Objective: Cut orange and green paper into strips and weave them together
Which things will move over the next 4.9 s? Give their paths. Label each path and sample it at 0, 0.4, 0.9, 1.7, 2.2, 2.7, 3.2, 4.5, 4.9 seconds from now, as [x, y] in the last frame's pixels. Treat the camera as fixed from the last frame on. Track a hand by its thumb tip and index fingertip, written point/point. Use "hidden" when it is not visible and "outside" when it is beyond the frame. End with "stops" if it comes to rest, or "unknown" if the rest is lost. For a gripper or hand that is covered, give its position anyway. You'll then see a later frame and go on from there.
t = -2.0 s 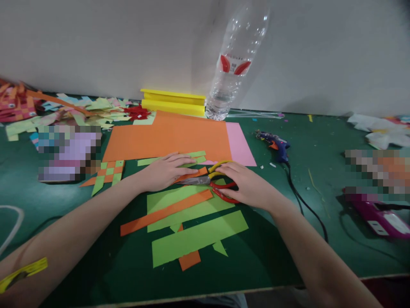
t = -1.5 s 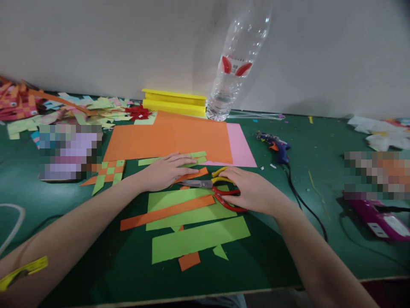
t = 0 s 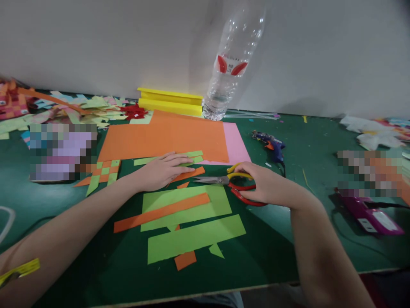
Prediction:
scissors with red and yellow handles: [227, 180] [222, 183] [215, 186] [212, 184] [214, 184] [216, 180] [213, 179] stops
left hand: [177, 171]/[195, 170] [177, 171]/[194, 170] [179, 172]/[195, 169] [176, 172]/[198, 170] [177, 172]/[189, 170] [172, 180]/[189, 175] [170, 177]/[188, 174] [175, 177]/[190, 173] [173, 177]/[190, 174]
right hand: [239, 191]/[231, 175] [232, 194]/[224, 178] [226, 197]/[219, 180] [223, 196]/[216, 180] [224, 195]/[217, 180] [227, 192]/[219, 176] [223, 191]/[215, 173] stops

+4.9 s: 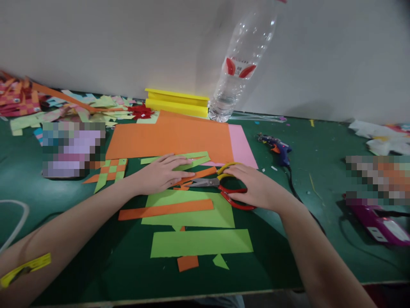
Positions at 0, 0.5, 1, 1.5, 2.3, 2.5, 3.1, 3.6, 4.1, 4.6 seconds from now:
scissors with red and yellow handles: [218, 182] [219, 181] [216, 181] [213, 182] [210, 184] [211, 185] [209, 186] [210, 186] [215, 183] [215, 183]
left hand: [178, 177]/[195, 175] [179, 178]/[196, 174] [177, 176]/[194, 174] [176, 176]/[194, 175] [176, 175]/[194, 175] [175, 175]/[194, 175] [177, 176]/[194, 175] [174, 174]/[195, 175] [181, 171]/[199, 174] [172, 188]/[184, 176]
right hand: [228, 194]/[219, 177] [228, 191]/[221, 175] [225, 193]/[219, 177] [222, 194]/[216, 179] [220, 196]/[213, 179] [221, 196]/[213, 180] [218, 197]/[211, 181] [221, 197]/[214, 180] [225, 194]/[218, 179] [225, 194]/[218, 179]

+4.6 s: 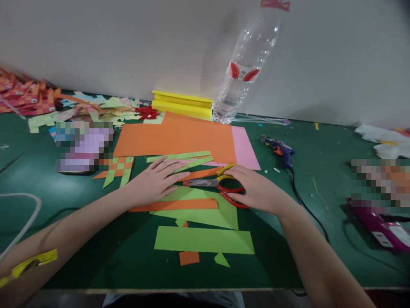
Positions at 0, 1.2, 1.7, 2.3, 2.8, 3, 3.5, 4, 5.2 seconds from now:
left hand: [176, 186]/[187, 175] [170, 180]/[177, 176] stops

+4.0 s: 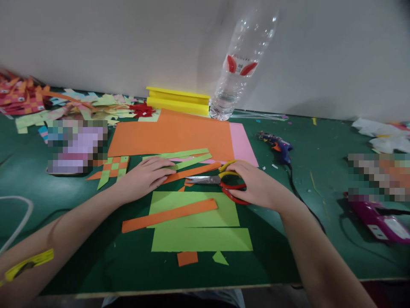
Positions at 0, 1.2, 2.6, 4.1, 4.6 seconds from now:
left hand: [166, 177]/[175, 175] [167, 177]/[176, 174] [168, 177]/[178, 175] [174, 173]/[192, 173] [173, 172]/[192, 172]

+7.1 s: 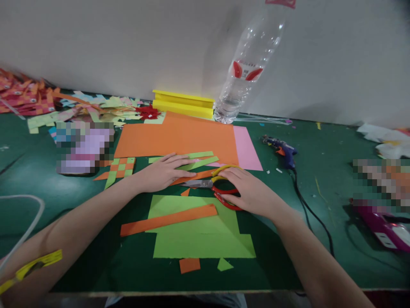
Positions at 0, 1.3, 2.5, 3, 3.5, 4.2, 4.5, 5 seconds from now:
scissors with red and yellow handles: [212, 183] [207, 184] [202, 186] [198, 187] [196, 188] [225, 175] [244, 154] [243, 155]
green paper sheet: [193, 220] [193, 220] [193, 220] [186, 224] [183, 226] [184, 230] stops
left hand: [180, 176]/[196, 175] [180, 176]/[196, 175] [181, 175]/[195, 175] [180, 178]/[195, 176] [179, 174]/[195, 176] [182, 172]/[195, 167] [184, 181]/[192, 174] [182, 184]/[192, 177]
right hand: [221, 195]/[215, 178] [218, 196]/[212, 179] [212, 198]/[206, 181] [209, 199]/[203, 182] [208, 201]/[201, 183] [234, 184]/[229, 168] [244, 164]/[250, 154] [239, 165]/[239, 155]

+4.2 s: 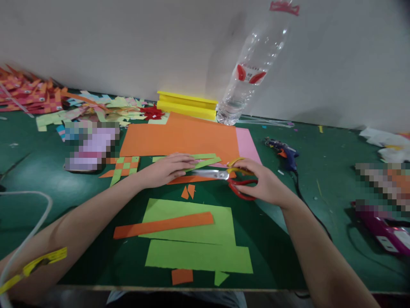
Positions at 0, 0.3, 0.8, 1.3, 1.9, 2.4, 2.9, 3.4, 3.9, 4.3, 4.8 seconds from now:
scissors with red and yellow handles: [228, 175] [246, 155] stops
orange paper strip: [164, 225] [164, 225] [164, 225] [164, 225] [161, 230] [168, 224] [197, 195] [204, 172] stops
orange paper strip: hidden hidden hidden hidden hidden [167, 229] [173, 225] [173, 225] [174, 222] [175, 220] [178, 209]
left hand: [185, 172]/[198, 167] [187, 180]/[195, 174] [185, 183]/[195, 177] [182, 202]/[193, 196] [176, 193]/[185, 191] [175, 187]/[181, 190] [161, 163]/[170, 167] [173, 179]/[182, 177] [175, 185]/[183, 181] [174, 185]/[183, 182] [176, 205]/[185, 186]
right hand: [236, 185]/[231, 168] [247, 165]/[253, 155] [242, 166]/[241, 156] [221, 190]/[217, 190] [204, 231]/[198, 212] [210, 209]/[203, 208] [230, 175]/[225, 174] [228, 175]/[225, 166] [210, 210]/[206, 205] [210, 209]/[209, 209] [210, 205]/[204, 200]

